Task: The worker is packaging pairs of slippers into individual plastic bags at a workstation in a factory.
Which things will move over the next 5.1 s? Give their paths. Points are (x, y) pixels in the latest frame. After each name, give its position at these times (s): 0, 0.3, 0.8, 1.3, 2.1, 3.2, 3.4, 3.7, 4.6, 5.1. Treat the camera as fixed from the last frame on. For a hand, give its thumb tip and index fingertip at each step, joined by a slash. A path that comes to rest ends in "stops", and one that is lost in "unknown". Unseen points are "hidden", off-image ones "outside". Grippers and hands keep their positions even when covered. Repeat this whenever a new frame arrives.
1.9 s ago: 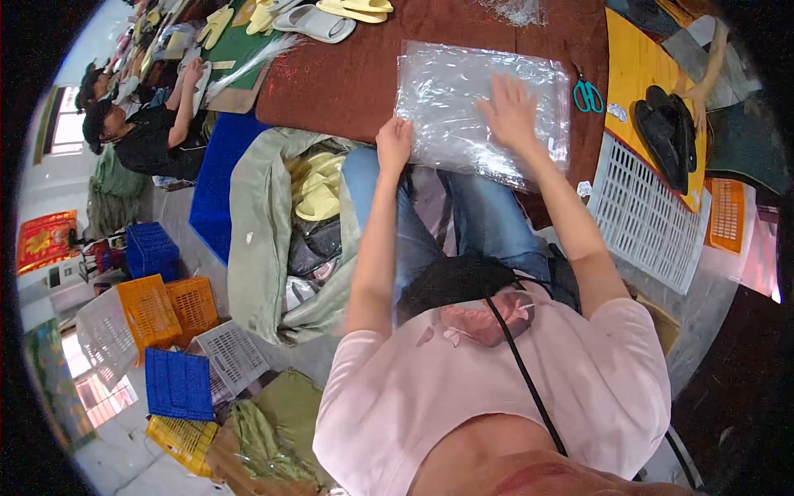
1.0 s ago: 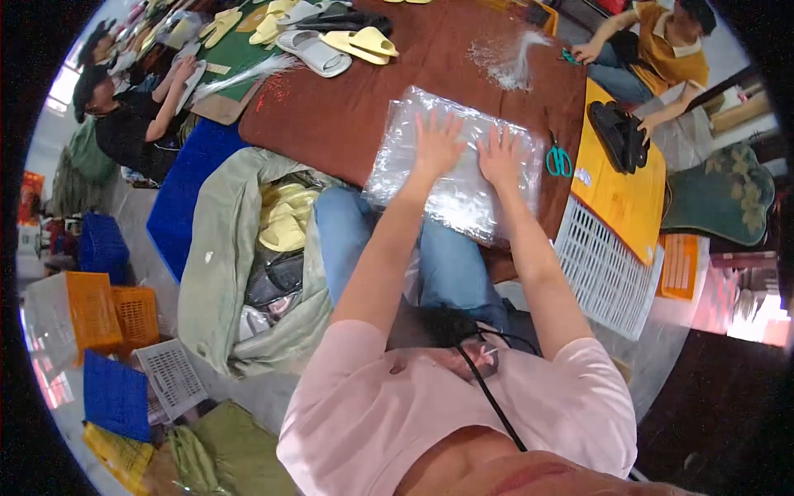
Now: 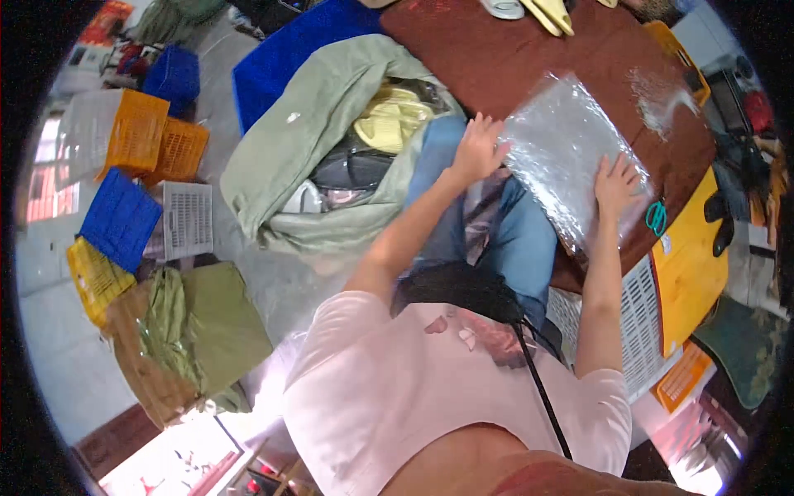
pair of yellow slippers: (391, 119) (391, 119) (391, 119) (398, 113) (363, 147) (423, 197) (435, 191) (426, 190) (433, 201) (422, 193)
clear plastic bag: (390, 122) (390, 122) (390, 122) (396, 115) (363, 151) (427, 207) (432, 199) (438, 198) (460, 216) (447, 206)
left hand: (502, 142)/(495, 119) (373, 144)/(356, 132) (369, 159)/(352, 138) (378, 130)/(371, 121) (329, 162)/(326, 144) (357, 222)/(350, 207) (419, 219)/(409, 177) (474, 211)/(483, 187) (453, 199)/(445, 155) (344, 159)/(358, 160)
right hand: (604, 158)/(625, 152) (606, 158)/(627, 153) (606, 159)/(626, 153) (605, 157)/(626, 152) (605, 159)/(625, 154) (475, 200)/(473, 188) (480, 200)/(478, 192) (494, 198)/(490, 192) (493, 232)/(490, 214) (453, 191)/(448, 173)

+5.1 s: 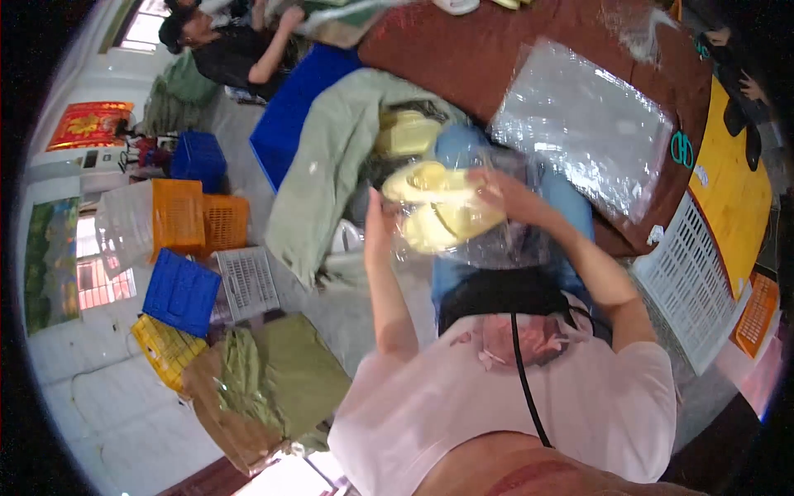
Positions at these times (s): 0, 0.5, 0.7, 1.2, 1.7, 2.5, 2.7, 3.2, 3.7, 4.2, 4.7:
pair of yellow slippers: (444, 206) (552, 195) (622, 180) (725, 186) stops
clear plastic bag: (469, 211) (470, 202) (475, 196) (501, 196) (494, 170) (570, 143) (576, 139) (578, 133) (586, 128) (591, 131) (586, 141)
left hand: (367, 196)/(383, 193) (409, 189)/(420, 192) (405, 184)/(415, 186) (408, 189)/(417, 191) (423, 148)/(430, 155) (577, 83)/(567, 60) (567, 83)/(554, 64) (502, 117)/(498, 116) (510, 111)/(505, 122) (499, 116)/(499, 120) (501, 118)/(499, 122)
right hand: (471, 195)/(463, 180) (601, 208)/(605, 203) (672, 208)/(672, 205) (705, 180)/(720, 184) (595, 150)/(600, 132) (651, 101)/(643, 119) (652, 113)/(645, 115) (643, 166)/(656, 153) (622, 166)/(645, 142) (643, 136)/(657, 116) (548, 48)/(553, 48)

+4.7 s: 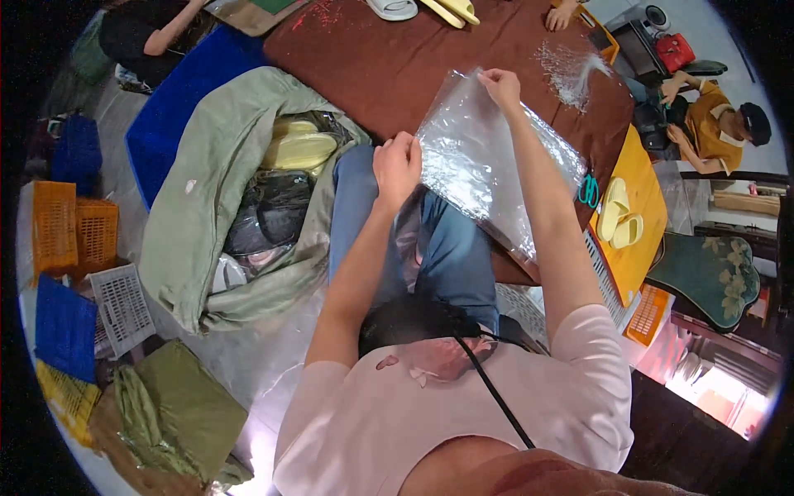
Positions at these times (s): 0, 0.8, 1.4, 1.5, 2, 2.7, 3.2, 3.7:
clear plastic bag: (490, 164) (505, 164) stops
pair of black slippers: (270, 211) (270, 211) (270, 211) (270, 211) (270, 211) (293, 195) (486, 185) (466, 178)
clear plastic bag: (270, 211) (270, 211) (270, 211) (270, 211) (270, 211) (275, 199) (434, 154) (419, 152)
left hand: (420, 141)/(417, 145) (480, 186)/(455, 131) (474, 190)/(451, 131) (470, 190)/(447, 131) (336, 157)/(324, 149) (208, 206)/(202, 193) (396, 149)/(386, 123) (349, 134)/(326, 127)
right hand: (483, 72)/(488, 72) (477, 124)/(491, 104) (480, 172)/(494, 145) (480, 196)/(495, 170) (522, 212)/(543, 193) (523, 212)/(544, 194) (526, 215)/(548, 197) (485, 165)/(494, 157)

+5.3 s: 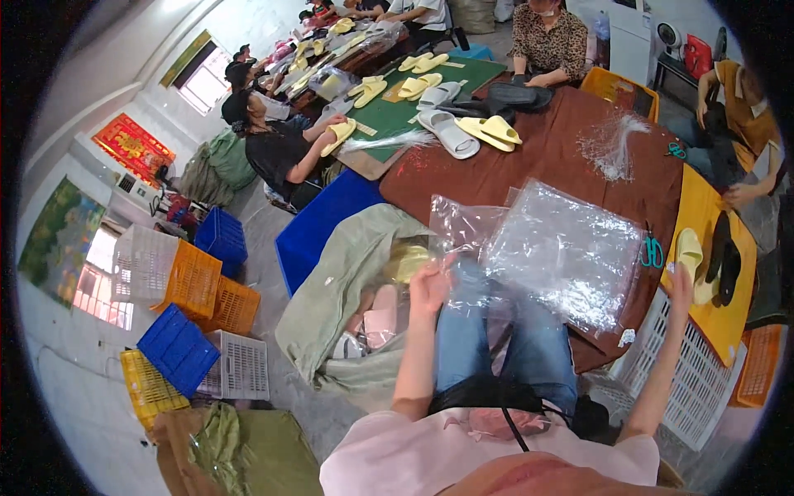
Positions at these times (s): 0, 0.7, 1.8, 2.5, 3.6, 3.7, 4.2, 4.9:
clear plastic bag: (474, 248) (580, 265) (572, 259) (567, 264) (577, 267) (581, 269) (578, 259) (579, 257)
left hand: (438, 266)/(443, 256) (516, 237)/(524, 230) (500, 259)/(500, 249) (495, 262)/(494, 263) (539, 183)/(536, 186) (541, 181)/(539, 185) (520, 218)/(506, 226) (500, 246)/(497, 240)
right hand: (686, 275)/(687, 267) (625, 292)/(636, 274) (613, 287)/(627, 263) (548, 185)/(555, 181) (621, 248)/(626, 248) (630, 252)/(634, 255) (639, 217)/(640, 218) (614, 329)/(619, 324)

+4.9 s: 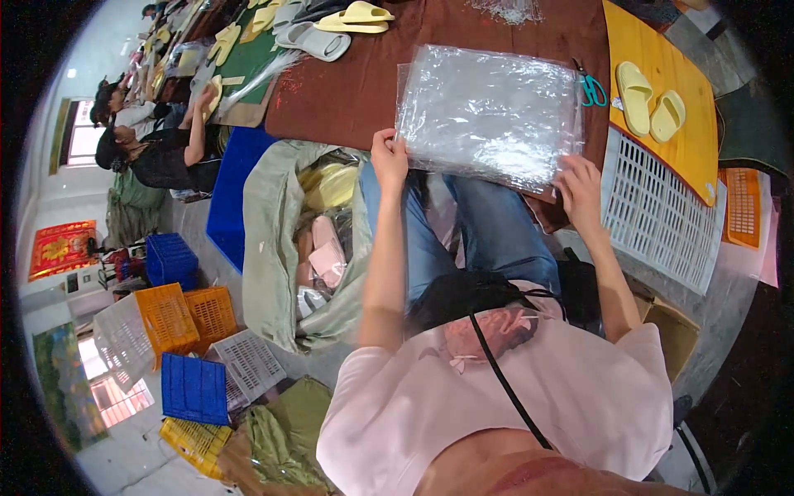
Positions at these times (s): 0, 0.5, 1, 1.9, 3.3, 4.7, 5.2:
pair of pink slippers: (321, 253) (321, 253) (321, 253) (321, 253) (323, 255) (376, 207) (371, 205)
clear plastic bag: (321, 253) (321, 253) (321, 253) (321, 253) (329, 251) (400, 193) (398, 196)
left hand: (398, 139)/(392, 134) (463, 116)/(456, 91) (457, 122)/(436, 98) (462, 136)/(437, 111) (347, 203)/(344, 200) (359, 225)/(333, 221) (345, 210)/(351, 206)
right hand: (560, 182)/(564, 176) (504, 125)/(505, 95) (525, 120)/(540, 95) (424, 78)/(426, 51) (549, 134)/(555, 108) (448, 159)/(467, 163) (439, 147)/(437, 142)

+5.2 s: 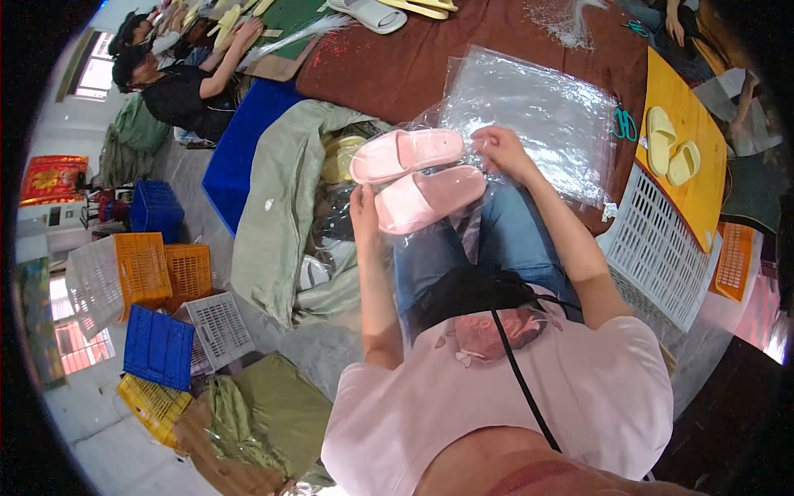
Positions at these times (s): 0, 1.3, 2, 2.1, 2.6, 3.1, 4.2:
pair of pink slippers: (418, 177) (677, 135) (697, 121) stops
clear plastic bag: (428, 180) (441, 161) (507, 154) (534, 148) (540, 126) (538, 125) (513, 113)
left hand: (369, 182)/(374, 180) (360, 194)/(369, 189) (444, 166)/(450, 162) (448, 147)/(453, 143) (462, 141)/(450, 133) (454, 136)/(460, 148) (525, 142)/(501, 108)
right hand: (480, 141)/(477, 136) (681, 152)/(671, 153) (570, 139)/(589, 129) (588, 144)/(609, 134) (594, 180)/(618, 170) (592, 183)/(616, 173) (513, 68)/(518, 50)

